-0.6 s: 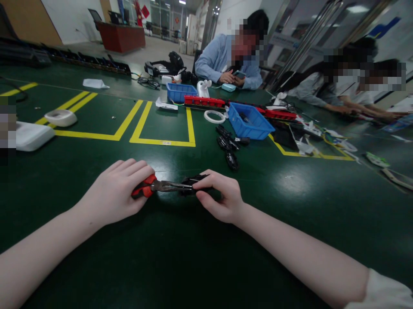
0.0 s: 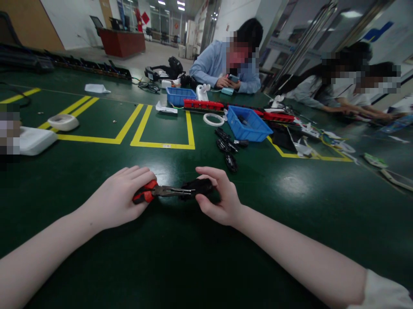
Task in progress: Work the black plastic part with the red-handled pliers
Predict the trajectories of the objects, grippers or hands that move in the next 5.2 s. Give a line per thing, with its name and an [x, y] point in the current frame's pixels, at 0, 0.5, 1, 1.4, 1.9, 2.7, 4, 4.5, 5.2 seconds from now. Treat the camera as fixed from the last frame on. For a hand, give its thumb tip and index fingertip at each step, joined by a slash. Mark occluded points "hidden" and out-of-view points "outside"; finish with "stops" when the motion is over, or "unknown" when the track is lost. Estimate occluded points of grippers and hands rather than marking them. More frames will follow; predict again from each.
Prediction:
red-handled needle-nose pliers: [158, 191] [156, 190] [156, 189] [157, 190] [157, 192] [158, 189] [185, 187] [216, 180] [214, 191]
black plastic part: [197, 189] [196, 189] [195, 189] [195, 191] [197, 193] [193, 193] hidden [178, 195] [176, 195]
left hand: [147, 196]/[154, 189] [145, 194]/[152, 188] [145, 194]/[151, 187] [145, 194]/[152, 188] [142, 192]/[152, 186] [144, 193]/[156, 180] [200, 209]/[198, 159] [182, 214]/[186, 183] [181, 199]/[183, 191]
right hand: [197, 197]/[195, 171] [188, 198]/[184, 180] [186, 203]/[185, 181] [185, 205]/[186, 182] [185, 206]/[185, 185] [182, 206]/[181, 185] [180, 230]/[170, 183] [226, 184]/[216, 165] [222, 193]/[214, 178]

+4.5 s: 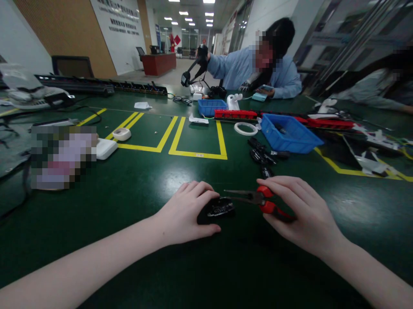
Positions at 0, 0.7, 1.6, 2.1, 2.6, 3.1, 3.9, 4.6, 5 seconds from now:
red-handled needle-nose pliers: [257, 197] [252, 209] [248, 216] [248, 218] stops
black plastic part: [214, 209] [212, 207] [211, 212] [212, 214] [214, 215] [214, 214] [217, 214] stops
left hand: [219, 229]/[222, 197] [217, 213]/[218, 204] [217, 221]/[218, 210] [216, 221]/[219, 213] [217, 222]/[221, 214] stops
right hand: [268, 203]/[258, 182] [260, 213]/[252, 195] [255, 224]/[251, 201] [254, 225]/[249, 203] [252, 229]/[249, 206] stops

